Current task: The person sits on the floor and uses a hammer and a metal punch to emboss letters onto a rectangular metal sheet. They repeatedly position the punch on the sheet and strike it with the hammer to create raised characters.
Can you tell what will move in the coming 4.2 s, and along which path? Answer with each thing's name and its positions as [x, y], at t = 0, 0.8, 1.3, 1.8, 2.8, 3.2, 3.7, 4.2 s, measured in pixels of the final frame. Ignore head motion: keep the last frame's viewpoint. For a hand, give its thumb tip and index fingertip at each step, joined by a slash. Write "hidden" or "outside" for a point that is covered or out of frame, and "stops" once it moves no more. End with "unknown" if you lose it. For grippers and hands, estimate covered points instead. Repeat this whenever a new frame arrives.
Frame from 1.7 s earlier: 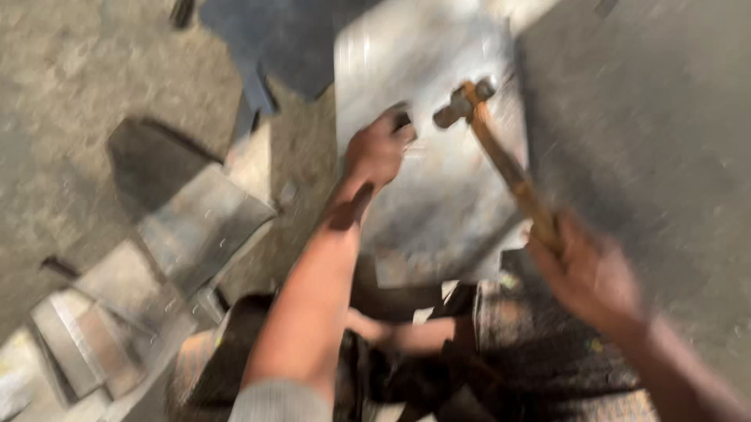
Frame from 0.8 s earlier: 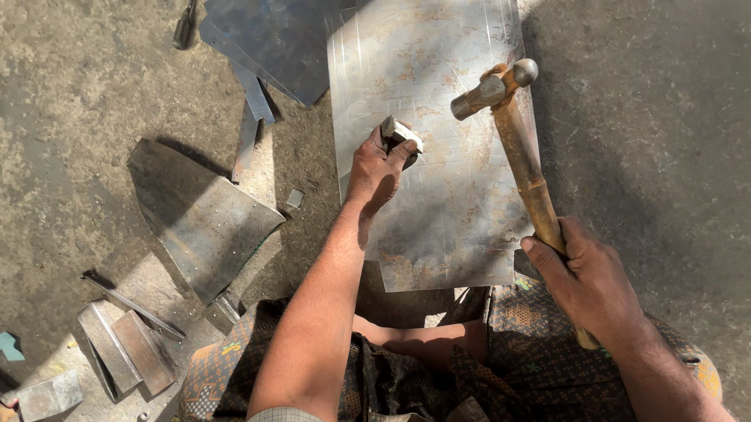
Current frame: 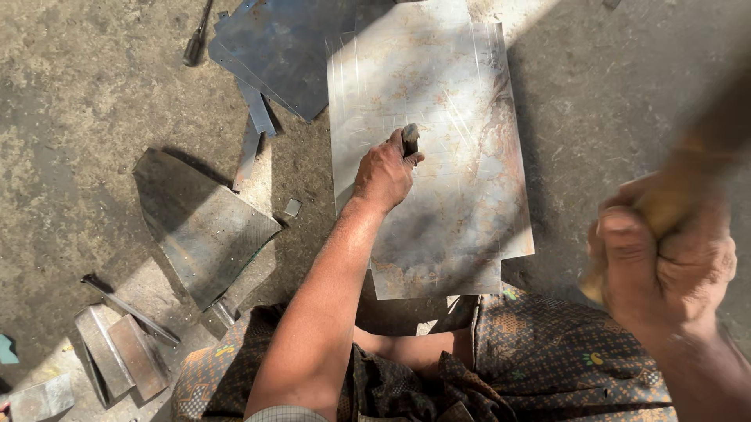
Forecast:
ball-peen hammer with wooden handle: [692, 164] [523, 172] [633, 112] [532, 124] [530, 130] [539, 124] [489, 115] [475, 147]
short steel chisel punch: [410, 141] [393, 146] [396, 150] [400, 151] [298, 158] [328, 163] [352, 224] [372, 231]
left hand: [415, 156]/[406, 139] [411, 152]/[399, 136] [411, 158]/[402, 138] [405, 156]/[397, 140] [318, 143]/[315, 158] [348, 159]/[342, 164] [367, 212]/[360, 217] [375, 212]/[363, 208]
right hand: [573, 226]/[586, 225] [544, 242]/[564, 234] [584, 230]/[611, 223] [513, 184]/[537, 184] [502, 177]/[519, 176] [517, 173]/[536, 169] [489, 183]/[515, 172] [471, 205]/[492, 203]

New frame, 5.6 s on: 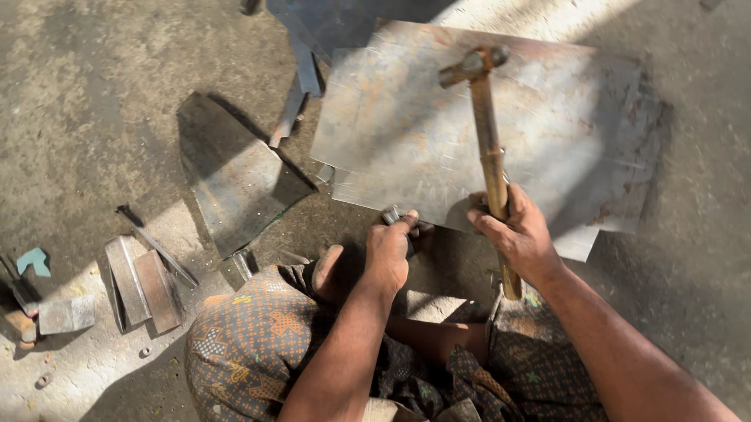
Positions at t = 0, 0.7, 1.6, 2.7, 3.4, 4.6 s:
ball-peen hammer with wooden handle: [490, 158] [506, 155] [582, 220] [524, 190] outside [566, 184]
short steel chisel punch: [397, 219] [412, 148] [433, 141] [443, 152] [435, 143] [425, 137]
left hand: [411, 212]/[408, 209] [433, 155]/[425, 149] [450, 151]/[444, 140] [451, 159]/[443, 147] [449, 151]/[439, 137] [442, 144]/[433, 128]
right hand: [474, 215]/[479, 201] [483, 214]/[491, 201] [567, 289]/[592, 284] [563, 255]/[586, 249] [653, 261]/[647, 274] [568, 260]/[599, 271]

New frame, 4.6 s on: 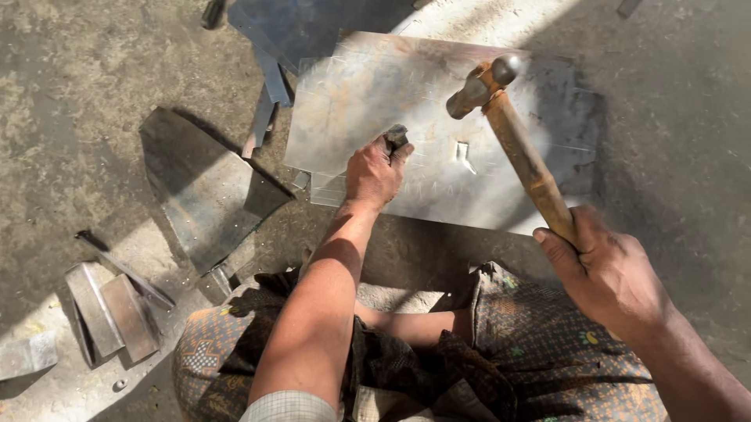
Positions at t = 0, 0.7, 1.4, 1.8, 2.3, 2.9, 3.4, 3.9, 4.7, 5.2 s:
ball-peen hammer with wooden handle: [530, 170] [485, 166] [515, 170] [505, 175] [502, 178] [495, 183] [476, 180] [498, 163] [711, 182] [534, 171]
short steel chisel punch: [395, 140] [404, 147] [392, 142] [373, 129] [387, 137] [392, 139] [403, 144] [403, 145] [392, 141] [390, 131]
left hand: [412, 145]/[401, 131] [413, 148]/[403, 138] [412, 147]/[402, 141] [389, 134]/[382, 123] [404, 145]/[400, 127] [406, 149]/[403, 133] [410, 149]/[407, 136] [408, 155]/[406, 134] [408, 150]/[398, 131] [400, 141]/[393, 125]
right hand: [540, 239]/[567, 245] [527, 215]/[544, 215] [522, 239]/[541, 250] [506, 231]/[523, 242] [503, 228]/[519, 241] [499, 232]/[515, 242] [505, 229]/[527, 225] [529, 212]/[548, 211] [622, 225]/[615, 209] [535, 227]/[556, 230]

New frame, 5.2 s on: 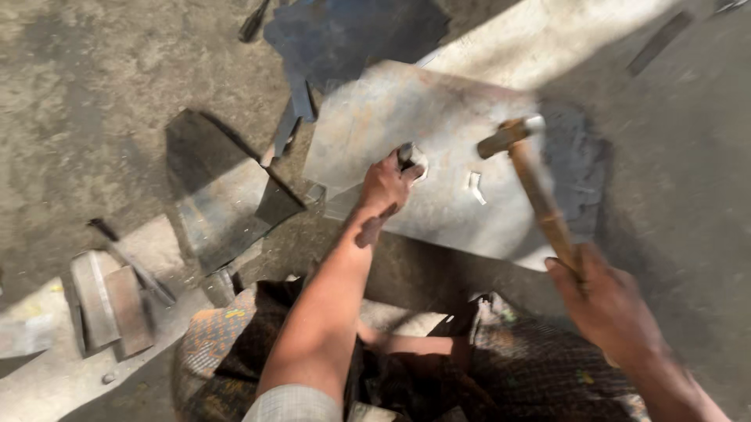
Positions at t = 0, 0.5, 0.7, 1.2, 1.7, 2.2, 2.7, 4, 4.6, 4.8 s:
ball-peen hammer with wooden handle: [546, 211] [543, 221] [546, 214] [531, 190] [549, 208] [539, 182] [567, 161] [526, 207] [710, 314] [710, 317]
short steel chisel punch: [410, 158] [413, 158] [415, 158] [418, 158] [415, 155] [422, 154] [421, 167] [429, 166] stops
left hand: [418, 169]/[413, 153] [427, 170]/[422, 156] [426, 168]/[419, 155] [421, 165]/[420, 155] [429, 167]/[422, 152] [428, 170]/[420, 152] [430, 178]/[418, 158] [438, 178]/[435, 162] [440, 179]/[429, 165] [442, 179]/[427, 163]
right hand: [544, 265]/[564, 271] [546, 270]/[563, 279] [555, 270]/[567, 278] [540, 250]/[563, 255] [551, 264]/[572, 275] [532, 232]/[551, 239] [548, 240]/[568, 244] [529, 257]/[544, 264] [717, 312]/[725, 302] outside/[720, 309]

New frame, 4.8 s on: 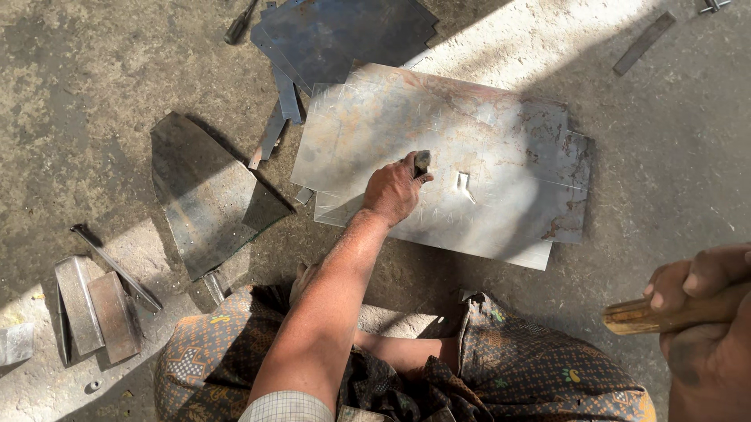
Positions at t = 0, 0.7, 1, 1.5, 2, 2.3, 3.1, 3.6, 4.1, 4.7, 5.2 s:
ball-peen hammer with wooden handle: [692, 312] [567, 196] [535, 206] [663, 284] [516, 191] [532, 206] [504, 187] [523, 204] [519, 206] [522, 204] hidden
short steel chisel punch: [421, 164] [406, 166] [408, 162] [409, 159] [418, 153] [406, 157] [409, 154] [412, 141] [414, 146] [418, 150] [428, 151]
left hand: [429, 176]/[414, 161] [419, 174]/[409, 161] [421, 170]/[415, 157] [423, 170]/[411, 157] [422, 162]/[420, 146] [421, 166]/[411, 156] [420, 163]/[406, 156] [420, 153]/[417, 142] [424, 158]/[425, 146] [426, 163]/[426, 155] [428, 160]/[429, 151]
right hand: [742, 303]/[702, 303] [553, 259]/[571, 264] [540, 268]/[554, 271] [694, 249]/[677, 243] [536, 256]/[553, 259] [538, 262]/[557, 267] [518, 245]/[532, 250] [510, 256]/[523, 272] [508, 257]/[516, 270] [514, 258]/[528, 263] [565, 237]/[576, 240]

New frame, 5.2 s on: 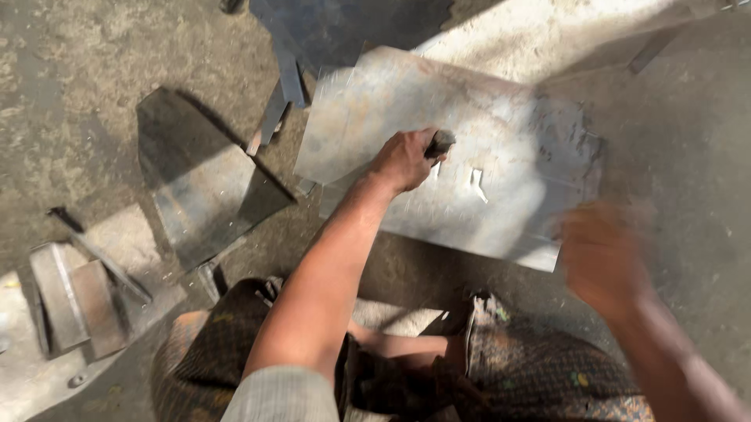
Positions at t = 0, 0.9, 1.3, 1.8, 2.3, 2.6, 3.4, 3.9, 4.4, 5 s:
ball-peen hammer with wooden handle: hidden hidden [548, 208] [542, 210] [562, 188] [512, 201] [549, 198] [547, 197] [575, 194] [708, 270]
short steel chisel punch: [439, 144] [449, 142] [418, 131] [426, 145] [432, 142] [426, 150] [435, 152] [440, 157] [446, 159] [452, 161]
left hand: [439, 154]/[440, 145] [438, 151]/[439, 151] [427, 143]/[429, 125] [440, 156]/[427, 135] [445, 158]/[428, 141] [439, 160]/[422, 146] [444, 160]/[446, 151] [446, 166]/[444, 157] stops
right hand: [584, 240]/[593, 242] [553, 252]/[562, 253] [536, 268]/[550, 279] [532, 269]/[541, 277] [546, 267]/[553, 272] [532, 257]/[552, 263] [526, 254]/[541, 262] [527, 256]/[544, 262] [570, 262]/[585, 267] [629, 251]/[623, 258]

